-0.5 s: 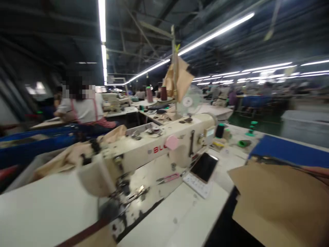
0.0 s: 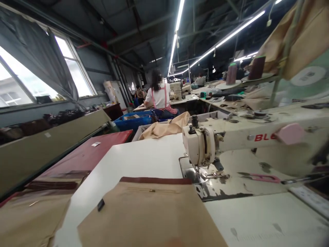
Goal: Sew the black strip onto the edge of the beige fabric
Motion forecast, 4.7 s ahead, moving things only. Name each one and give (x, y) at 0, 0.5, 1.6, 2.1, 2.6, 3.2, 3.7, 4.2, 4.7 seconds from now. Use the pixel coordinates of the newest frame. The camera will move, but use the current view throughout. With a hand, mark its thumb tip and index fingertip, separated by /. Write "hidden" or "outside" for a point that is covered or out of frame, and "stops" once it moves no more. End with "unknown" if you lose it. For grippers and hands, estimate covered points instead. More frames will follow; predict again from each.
beige fabric panel with black strip: hidden (143, 202) (145, 205) (146, 206) (143, 210) (144, 210) (163, 200) (164, 195) (161, 193)

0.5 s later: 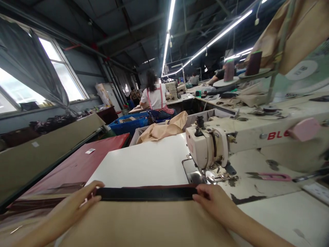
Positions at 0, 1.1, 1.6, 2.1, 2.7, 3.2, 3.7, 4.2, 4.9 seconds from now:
beige fabric panel with black strip: (149, 220) (154, 229) (155, 230) (151, 236) (153, 235) (173, 216) (171, 208) (168, 204) (172, 210)
left hand: (106, 198)/(113, 184) (214, 215)/(204, 224) (213, 219)/(208, 228) (207, 225)/(202, 227) (208, 220)/(204, 228) (213, 193)/(211, 200) (202, 181)/(203, 182) (201, 179)/(201, 179) (182, 205)/(185, 184)
right hand: (195, 197)/(206, 204) (220, 222)/(238, 239) (224, 229)/(218, 225) (220, 235)/(213, 226) (219, 226)/(214, 227) (241, 214)/(224, 208) (219, 187)/(212, 193) (221, 182)/(211, 187) (231, 210)/(219, 205)

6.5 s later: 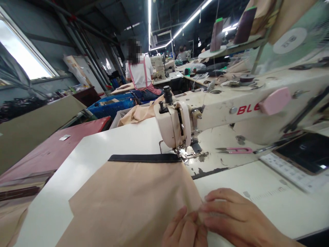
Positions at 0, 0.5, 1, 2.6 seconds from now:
beige fabric panel with black strip: (136, 202) (133, 191) (131, 175) (144, 194)
left hand: (197, 225)/(204, 234) (177, 180)/(177, 161) (170, 161)/(172, 150) (182, 195)/(184, 171)

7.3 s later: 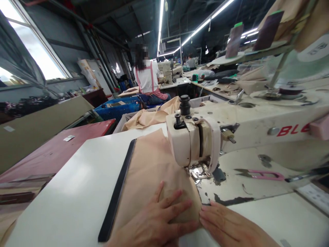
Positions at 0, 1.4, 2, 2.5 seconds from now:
beige fabric panel with black strip: (152, 185) (157, 221) (162, 213) (143, 207)
left hand: outside/(202, 227) (164, 243)/(175, 213) (215, 200)/(213, 205) (188, 186)/(189, 191)
right hand: (218, 233)/(201, 222) (227, 242)/(209, 214) (227, 219)/(219, 196) (208, 240)/(194, 215)

